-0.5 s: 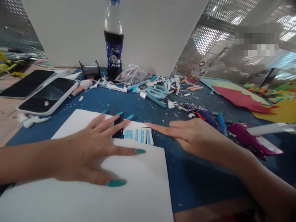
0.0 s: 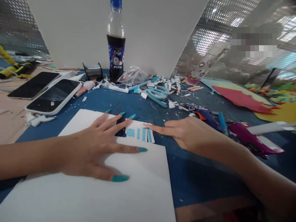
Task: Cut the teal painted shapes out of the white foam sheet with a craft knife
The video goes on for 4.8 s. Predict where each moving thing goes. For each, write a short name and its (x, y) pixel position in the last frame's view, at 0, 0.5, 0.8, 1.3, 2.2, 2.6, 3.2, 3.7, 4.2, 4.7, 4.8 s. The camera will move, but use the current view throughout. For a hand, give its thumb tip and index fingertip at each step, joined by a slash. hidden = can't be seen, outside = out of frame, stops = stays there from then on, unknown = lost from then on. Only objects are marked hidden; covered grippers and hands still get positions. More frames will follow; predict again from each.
large white foam sheet: (106, 170) (106, 170) (106, 170) (106, 170) (106, 170) (106, 170) (106, 170) (106, 170) (125, 157) (135, 174) (136, 173)
green craft knife: hidden hidden hidden hidden hidden hidden hidden (154, 115) (161, 109) (170, 100) (170, 100)
small foam piece with teal shapes: (139, 132) (139, 132) (139, 132) (139, 132) (139, 132) (139, 132) (139, 132) (139, 109) (139, 111) (129, 116) (128, 116)
left hand: (117, 175)/(141, 149) (118, 176)/(141, 148) (117, 175)/(141, 148) (121, 174)/(140, 147) (119, 175)/(140, 148) (119, 175)/(140, 149) (133, 151)/(135, 113) (136, 122)/(129, 104) (135, 124)/(133, 112) (138, 128)/(133, 127) (138, 129)/(133, 127)
right hand: (175, 131)/(147, 126) (175, 131)/(147, 125) (174, 129)/(146, 126) (188, 130)/(157, 128) (181, 142)/(150, 138) (172, 142)/(149, 141) (172, 134)/(154, 133) (171, 112)/(161, 114) (170, 100)/(162, 107) (158, 104)/(150, 106) (156, 105)/(152, 108)

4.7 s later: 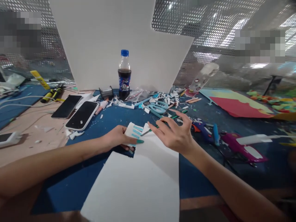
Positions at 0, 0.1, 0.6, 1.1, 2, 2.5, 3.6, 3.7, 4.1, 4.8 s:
green craft knife: (164, 122) (164, 121) (169, 120) (159, 110) (167, 117) (166, 117) (165, 118) (167, 119) stops
right hand: (155, 126)/(150, 126) (154, 126)/(152, 127) (152, 128)/(150, 129) (163, 117)/(182, 94) (157, 117)/(151, 126) (154, 119)/(149, 128) (152, 118)/(148, 128) (157, 117)/(150, 128) (156, 121)/(151, 130) (153, 123)/(149, 130)

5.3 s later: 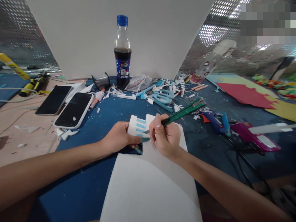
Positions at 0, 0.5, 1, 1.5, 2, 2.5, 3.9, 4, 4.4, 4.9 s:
large white foam sheet: (152, 176) (152, 176) (152, 177) (153, 178) (154, 180) (153, 179) (152, 180) (152, 180) (151, 194) (151, 194)
green craft knife: (177, 116) (177, 115) (174, 115) (183, 119) (180, 119) (180, 120) (181, 128) (189, 134) (200, 124) (194, 125)
left hand: (145, 141)/(143, 137) (146, 141)/(144, 135) (145, 143)/(143, 137) (143, 142)/(139, 139) (144, 142)/(134, 132) (143, 142)/(135, 132) (142, 140)/(138, 127) (142, 137)/(137, 128) (142, 136)/(134, 111) (137, 134)/(140, 110)
right hand: (157, 121)/(155, 130) (160, 119)/(156, 129) (160, 118)/(156, 130) (163, 123)/(158, 130) (159, 123)/(155, 130) (159, 123)/(155, 129) (160, 129)/(155, 136) (161, 134)/(154, 139) (173, 119)/(167, 127) (175, 113)/(167, 122)

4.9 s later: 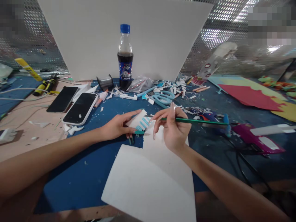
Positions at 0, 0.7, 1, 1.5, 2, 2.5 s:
green craft knife: (187, 121) (165, 123) (160, 122) (158, 121) (160, 124) (163, 120)
small foam piece with teal shapes: (140, 121) (140, 117) (137, 116) (133, 114) (134, 115) (128, 112)
left hand: (137, 131)/(140, 109) (134, 117)/(138, 106) (131, 111)/(135, 108) (130, 109)/(131, 109) (130, 109)/(132, 109) (124, 106)/(125, 108)
right hand: (171, 111)/(164, 119) (147, 111)/(151, 121) (145, 110)/(148, 121) (139, 108)/(143, 120) (142, 110)/(144, 120) (153, 103)/(148, 117)

